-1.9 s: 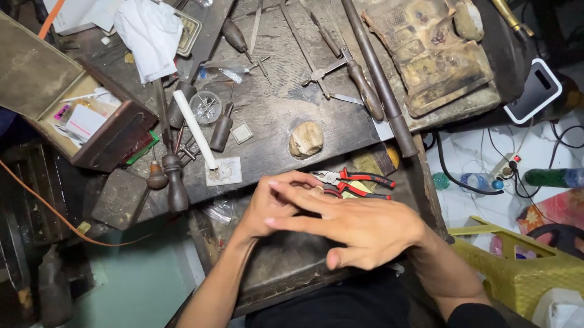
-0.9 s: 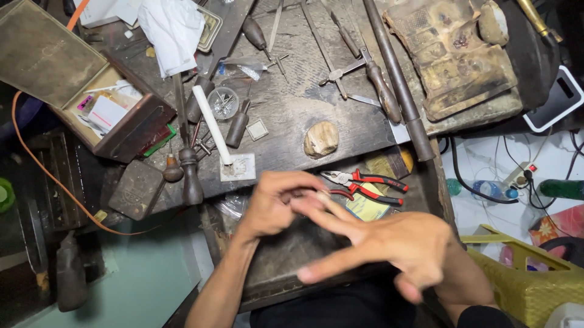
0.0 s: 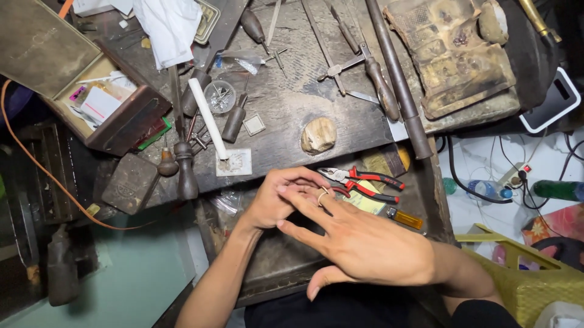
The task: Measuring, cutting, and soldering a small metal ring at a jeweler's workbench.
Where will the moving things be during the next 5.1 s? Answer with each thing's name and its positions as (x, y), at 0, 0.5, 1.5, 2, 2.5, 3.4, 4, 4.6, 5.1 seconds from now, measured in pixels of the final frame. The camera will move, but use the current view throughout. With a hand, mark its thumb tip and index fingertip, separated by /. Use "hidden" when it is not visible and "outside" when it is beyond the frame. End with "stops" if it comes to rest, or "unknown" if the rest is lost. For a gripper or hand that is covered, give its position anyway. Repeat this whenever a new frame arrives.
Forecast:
small gold ring: (323, 196) (324, 198) (310, 163) (308, 170) (308, 167) (307, 113) (308, 116) (313, 113) (313, 115)
jeweler's saw with wooden handle: (344, 55) (344, 55) (344, 55) (343, 55) (378, 64) (335, 130) (322, 134) stops
left hand: (319, 199)/(326, 185) (321, 198)/(326, 188) (306, 172)/(309, 154) (306, 177)/(299, 162) (304, 172)/(302, 161) (304, 120)/(302, 110) (310, 122)/(303, 117) (308, 118)/(307, 103) (305, 121)/(306, 119)
right hand: (304, 296)/(281, 221) (303, 300)/(276, 224) (379, 137)/(382, 110) (371, 80)/(376, 55) (395, 118)/(400, 90) (345, 180)/(344, 151) (333, 174)/(330, 152) stops

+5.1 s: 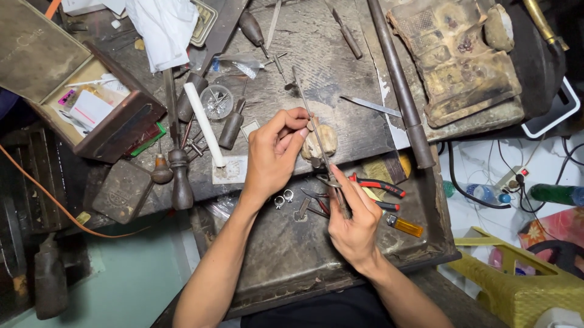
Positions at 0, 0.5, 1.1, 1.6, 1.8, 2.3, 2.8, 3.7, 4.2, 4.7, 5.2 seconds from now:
small gold ring: (312, 123) (313, 123) (312, 120) (313, 122) (312, 122) (312, 121) (313, 122) (313, 121) (311, 126) (304, 161) (314, 210)
jeweler's saw with wooden handle: (321, 148) (324, 150) (323, 147) (311, 147) (311, 147) (326, 159) (326, 150) (326, 159) (363, 134) (357, 132) (357, 132)
left hand: (303, 129)/(305, 127) (310, 131)/(307, 124) (306, 127)/(305, 118) (302, 133)/(300, 134) (305, 133)/(303, 135) (307, 132)/(303, 131) (307, 129)/(307, 128) (307, 131)/(306, 130) (308, 134)/(303, 116) (301, 168)/(304, 140) (316, 217)/(326, 200)
right hand: (331, 186)/(329, 167) (335, 189)/(333, 167) (333, 185)/(328, 167) (333, 189)/(327, 168) (334, 188)/(326, 166) (343, 201)/(341, 180) (337, 192)/(332, 179) (340, 200)/(334, 179) (390, 159)/(392, 145) (385, 163)/(400, 140) (315, 260)/(266, 249)

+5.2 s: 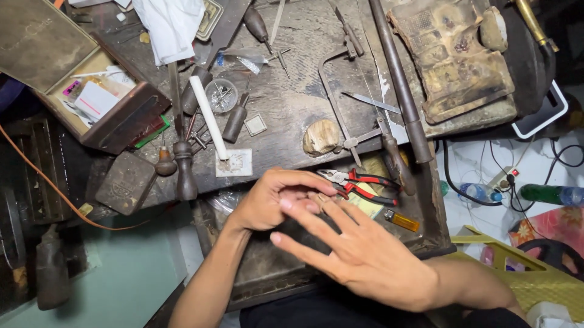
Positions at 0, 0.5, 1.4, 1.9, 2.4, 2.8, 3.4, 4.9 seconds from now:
small gold ring: (319, 200) (324, 206) (325, 201) (317, 164) (321, 117) stops
jeweler's saw with wooden handle: (360, 126) (360, 126) (360, 126) (360, 126) (365, 125) (353, 143) (329, 143) (334, 156)
left hand: (320, 207)/(331, 191) (320, 216)/(336, 178) (323, 212)/(333, 183) (313, 173)/(316, 155) (314, 117)/(323, 107) (315, 121)/(311, 125) (312, 122)/(307, 126) (310, 123)/(306, 128)
right hand: (320, 248)/(273, 237) (317, 263)/(276, 233) (308, 263)/(273, 225) (343, 245)/(341, 203) (397, 162)/(404, 140) (346, 190)/(350, 173) (336, 187)/(339, 173) (342, 205)/(347, 181)

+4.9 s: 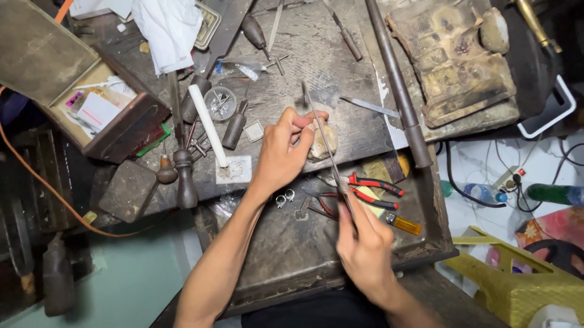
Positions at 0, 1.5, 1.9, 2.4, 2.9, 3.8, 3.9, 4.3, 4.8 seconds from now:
small gold ring: (318, 123) (319, 123) (289, 119) (283, 120) (283, 120) (283, 120) (283, 120) (314, 127) (316, 128)
jeweler's saw with wooden handle: (332, 162) (356, 159) (373, 150) (366, 151) (329, 166) (354, 159) (362, 150) (354, 147) (328, 151)
white candle stick: (208, 126) (208, 126) (208, 126) (201, 112) (277, 177) (192, 146) stops
left hand: (308, 129)/(304, 134) (310, 128)/(309, 130) (287, 129)/(291, 113) (217, 127)/(194, 132) (281, 174)/(286, 165) (214, 138)/(202, 118) (253, 137)/(267, 109) (307, 129)/(315, 122) (310, 135)/(310, 126)
right hand: (340, 210)/(345, 187) (354, 212)/(355, 218) (363, 205)/(360, 209) (352, 208)/(352, 206) (334, 213)/(334, 196) (346, 211)/(343, 200) (350, 208)/(348, 193) (344, 204)/(353, 177) (337, 200)/(340, 186)

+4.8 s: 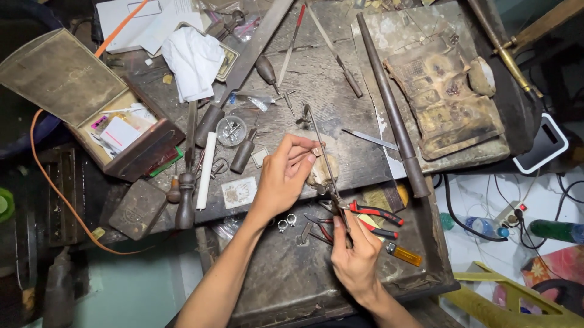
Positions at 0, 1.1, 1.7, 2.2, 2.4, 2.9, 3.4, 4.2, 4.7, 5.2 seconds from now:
jeweler's saw with wooden handle: (328, 173) (330, 193) (326, 182) (323, 177) (326, 191) (322, 170) (327, 186) (324, 184) (323, 176) (331, 189)
left hand: (312, 158)/(312, 150) (309, 157)/(302, 161) stops
right hand: (336, 221)/(339, 207) (338, 235)/(341, 212) (336, 225)/(338, 203) (333, 220)/(334, 196) (340, 235)/(339, 212) (330, 216)/(334, 191) (334, 228)/(339, 206) (331, 227)/(336, 205) (333, 219)/(333, 196) (341, 234)/(341, 215)

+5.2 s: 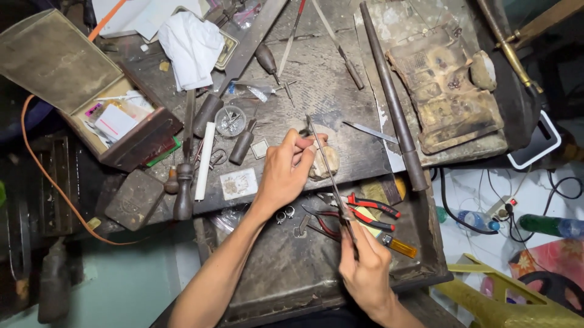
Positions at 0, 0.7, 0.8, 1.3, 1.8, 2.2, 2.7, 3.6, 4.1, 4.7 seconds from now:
jeweler's saw with wooden handle: (335, 186) (332, 184) (325, 167) (336, 192) (330, 176) (339, 191) (330, 172) (358, 181) (370, 177) (369, 176)
left hand: (309, 149)/(307, 154) (308, 149)/(307, 152) (311, 150)/(304, 155) (311, 152)/(309, 155) (314, 152)/(311, 156) (313, 152)/(312, 158) (313, 152)/(312, 155) (314, 154)/(310, 156) (317, 155)/(319, 144) (320, 155)/(316, 145)
right hand: (345, 232)/(345, 213) (342, 228)/(345, 206) (334, 211)/(337, 188) (344, 237)/(343, 227) (338, 223)/(341, 199) (349, 240)/(352, 221) (339, 219)/(343, 195) (355, 228)/(353, 222) (358, 225)/(363, 207) (359, 227)/(356, 224)

